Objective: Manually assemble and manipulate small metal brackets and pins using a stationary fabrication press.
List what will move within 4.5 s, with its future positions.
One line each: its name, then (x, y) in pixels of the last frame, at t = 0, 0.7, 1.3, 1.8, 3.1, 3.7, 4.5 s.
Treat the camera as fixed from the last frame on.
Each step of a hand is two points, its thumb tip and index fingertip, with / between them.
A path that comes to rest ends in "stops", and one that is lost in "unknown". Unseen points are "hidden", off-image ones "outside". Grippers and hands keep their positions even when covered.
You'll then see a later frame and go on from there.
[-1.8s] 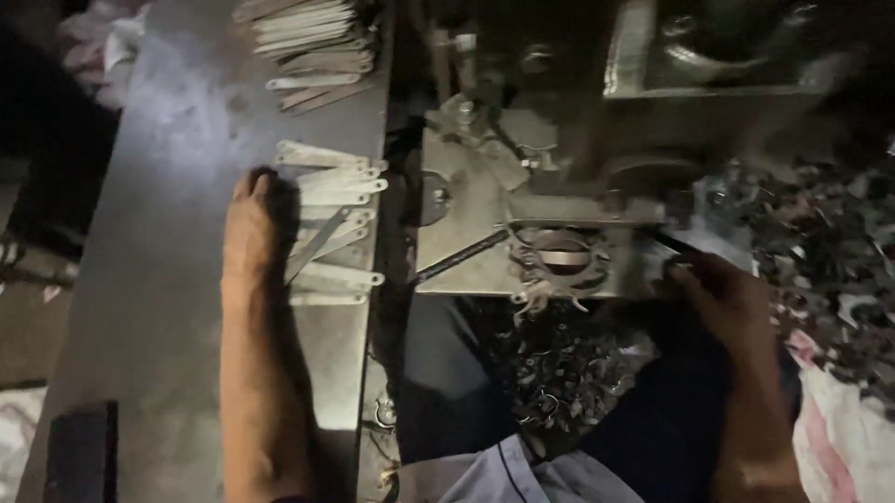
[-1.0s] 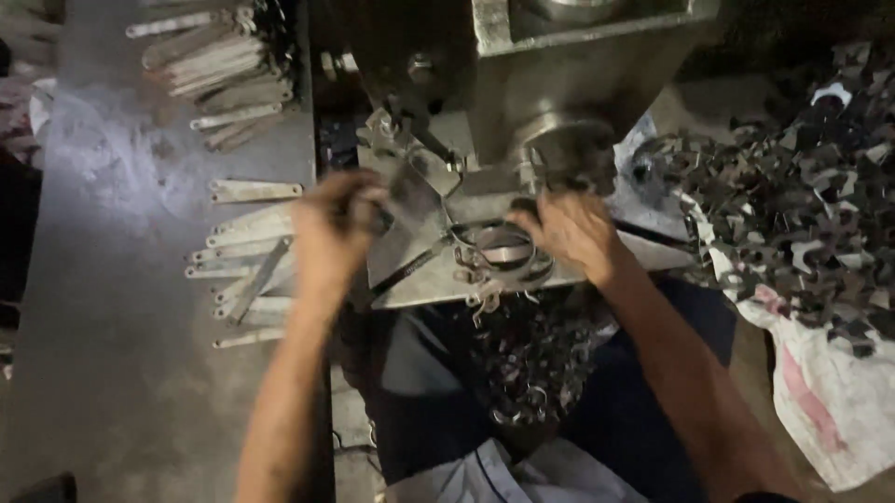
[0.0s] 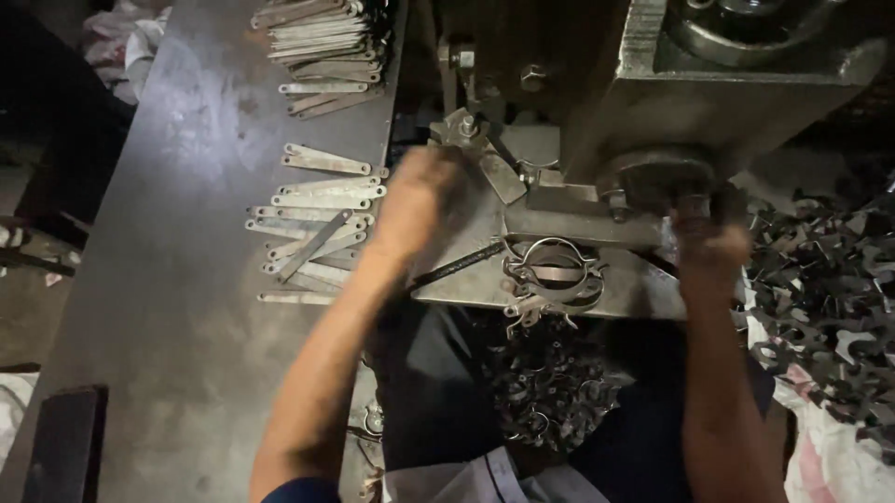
dark flat metal strip: (313, 247) (313, 247) (313, 247) (313, 247) (325, 246) (556, 227) (584, 190)
rusty flat metal strip: (343, 168) (338, 175) (363, 217) (566, 195) hidden hidden hidden
left hand: (451, 198)/(455, 166) (306, 192)/(301, 178) (362, 212)/(373, 181) (537, 190)/(553, 176) (293, 272)/(285, 282) (516, 204)/(517, 190) (547, 199)/(549, 178)
right hand: (680, 227)/(706, 214) (653, 275)/(663, 258) (584, 245)/(609, 218) (685, 228)/(677, 214) (653, 279)/(661, 266) (606, 253)/(615, 245) (674, 218)/(672, 188)

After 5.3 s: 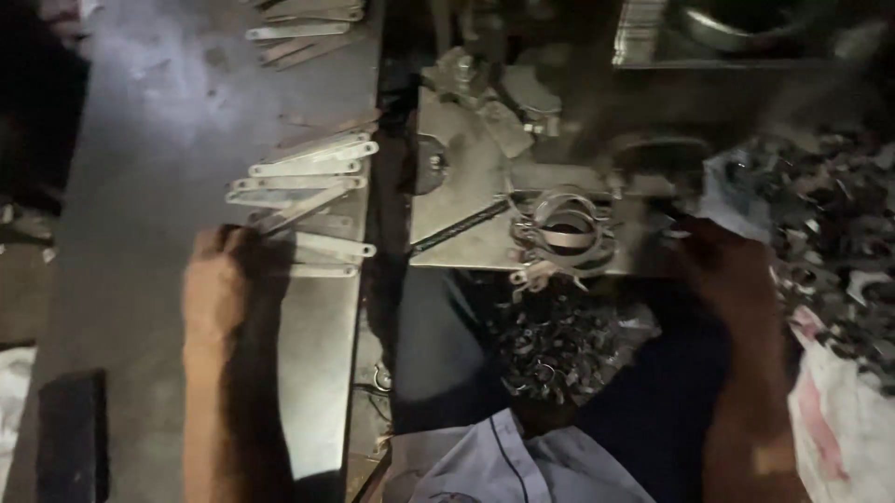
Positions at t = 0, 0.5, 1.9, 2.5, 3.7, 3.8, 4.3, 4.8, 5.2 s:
flat metal strip with holes: (324, 246) (549, 207) hidden hidden hidden hidden hidden hidden hidden
flat metal strip with holes: (308, 207) (308, 207) (318, 189) (459, 220) (572, 132) (572, 132) hidden hidden hidden
flat metal strip with holes: hidden (311, 235) (311, 235) (311, 235) (311, 235) (311, 235) (319, 225) (503, 196) (597, 138)
left hand: (244, 254)/(251, 234) (495, 177)/(499, 157) (290, 216)/(281, 205) (434, 196)/(438, 179) (364, 240)/(368, 212) (302, 245)/(301, 211) (271, 230)/(264, 214) (475, 180)/(483, 161) (562, 129)/(568, 116)
right hand: (676, 246)/(682, 230) (598, 212)/(620, 181) (684, 240)/(689, 224) (601, 223)/(616, 199) (719, 207)/(722, 192) (709, 218)/(712, 206) (665, 233)/(680, 222) (605, 199)/(619, 183) (693, 183)/(698, 165)

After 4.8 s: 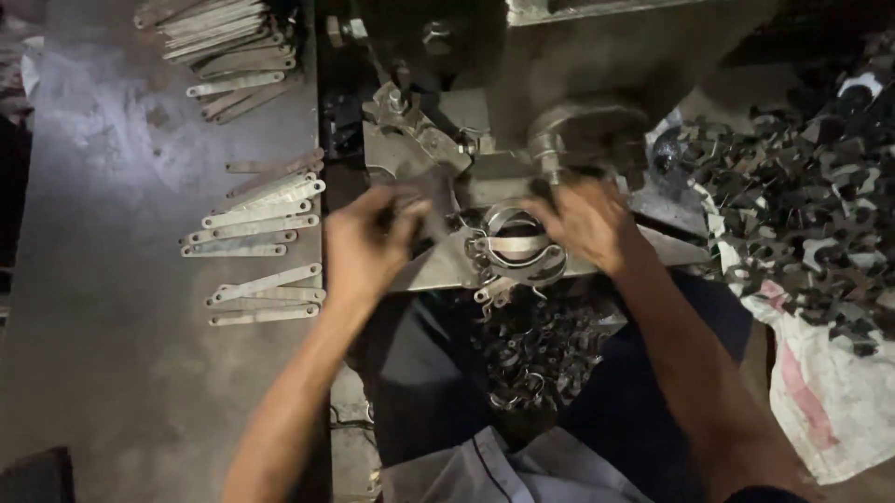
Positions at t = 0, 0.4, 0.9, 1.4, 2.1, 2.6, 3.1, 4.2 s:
flat metal strip with holes: (434, 224) (520, 156) (496, 146) hidden hidden hidden hidden hidden
flat metal strip with holes: (266, 284) (266, 284) (266, 284) (274, 283) (464, 230) (521, 154) (491, 149) hidden
flat metal strip with holes: (259, 303) (259, 303) (259, 303) (259, 303) (259, 303) (259, 303) (259, 303) (410, 244)
left hand: (409, 211)/(413, 192) (486, 152)/(489, 139) (450, 203)/(459, 167) (236, 299)/(235, 289) (418, 203)/(416, 187) (492, 164)/(500, 142) (403, 235)/(411, 197) (367, 216)/(367, 200)
right hand: (541, 210)/(550, 194) (621, 184)/(623, 167) (626, 174)/(634, 152) (620, 237)/(631, 221) (550, 208)/(561, 184) (643, 161)/(646, 139) (656, 179)/(664, 155) (557, 200)/(574, 183)

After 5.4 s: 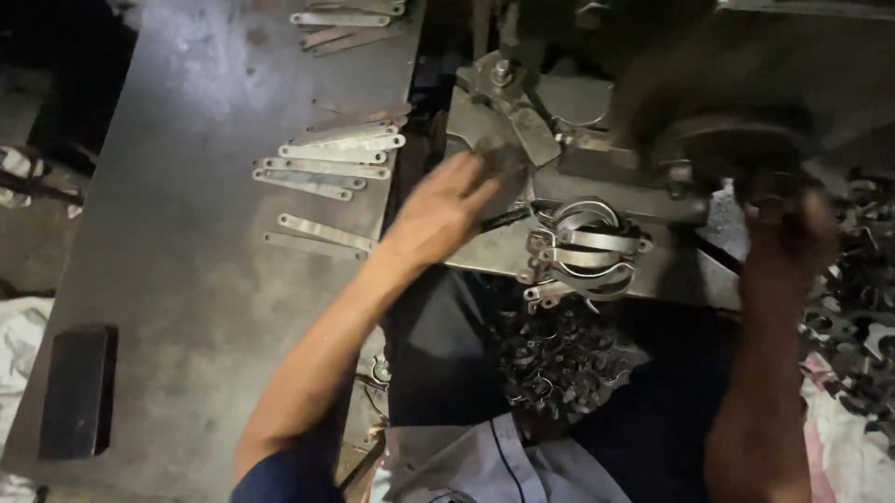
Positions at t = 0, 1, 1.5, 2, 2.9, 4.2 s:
flat metal strip with holes: (315, 246) (431, 224) (623, 155) (622, 153) hidden hidden
flat metal strip with holes: (326, 232) (326, 232) (326, 232) (326, 232) (348, 190) (593, 132)
left hand: (471, 207)/(497, 169) (401, 196)/(405, 177) (579, 145)/(594, 130) (545, 171)/(575, 131) (289, 200)/(297, 190) (498, 175)/(516, 137)
right hand: (764, 224)/(764, 208) (635, 201)/(652, 188) (715, 195)/(722, 188) (710, 184)/(744, 160) (683, 254)/(688, 237) (732, 185)/(743, 175)

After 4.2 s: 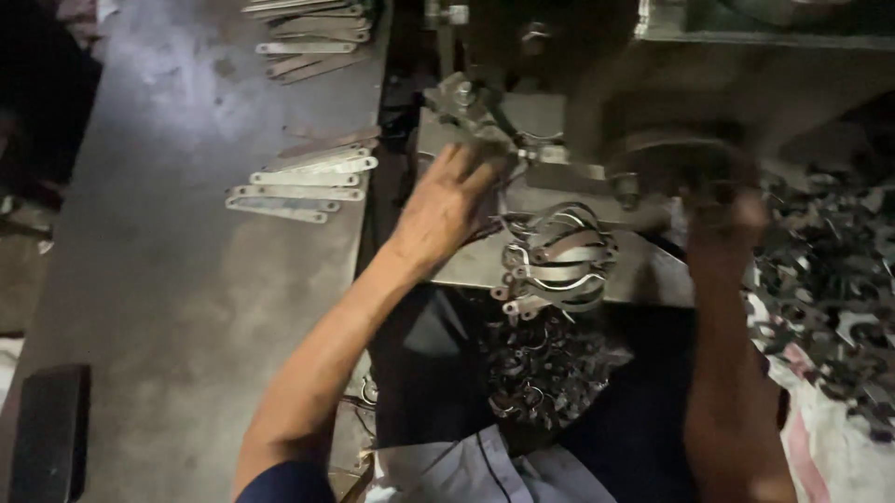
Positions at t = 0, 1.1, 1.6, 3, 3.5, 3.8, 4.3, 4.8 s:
flat metal strip with holes: (301, 193) (361, 197) (612, 172) hidden hidden hidden hidden hidden
flat metal strip with holes: (305, 179) (305, 179) (305, 179) (312, 167) (566, 197) (585, 151) (582, 155) hidden
left hand: (474, 199)/(490, 162) (347, 188)/(352, 172) (549, 152)/(560, 144) (245, 168)/(255, 154) (509, 161)/(510, 151) (543, 145)/(556, 138) (515, 171)/(531, 139) (307, 150)/(302, 134)
right hand: (699, 201)/(710, 191) (614, 221)/(629, 199) (667, 208)/(683, 196) (675, 234)/(682, 227) (614, 222)/(614, 229) (694, 184)/(692, 177) (690, 182)/(721, 167) (718, 224)/(721, 222)

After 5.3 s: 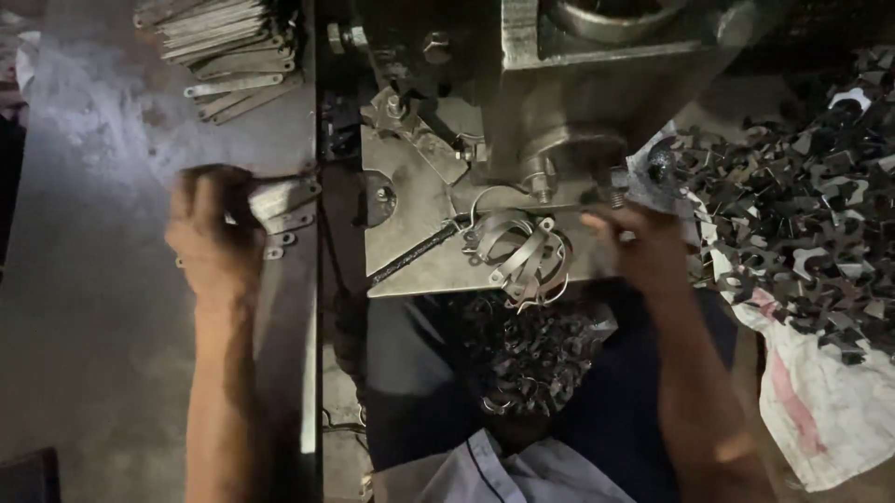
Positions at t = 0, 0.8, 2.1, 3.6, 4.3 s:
rusty flat metal strip: (277, 177) (510, 166) hidden hidden hidden
flat metal strip with holes: (287, 222) (287, 222) (256, 238) (265, 225) (274, 212)
bunch of curved metal clamps: (520, 254) (520, 254) (520, 254) (499, 255) (493, 240)
left hand: (242, 204)/(244, 184) (479, 189)/(482, 163) (192, 258)/(199, 247) (210, 223)/(219, 223) (226, 208)/(229, 208)
right hand: (585, 218)/(599, 216) (621, 172)/(632, 152) (628, 218)/(625, 203) (511, 238)/(516, 191) (492, 237)/(496, 195)

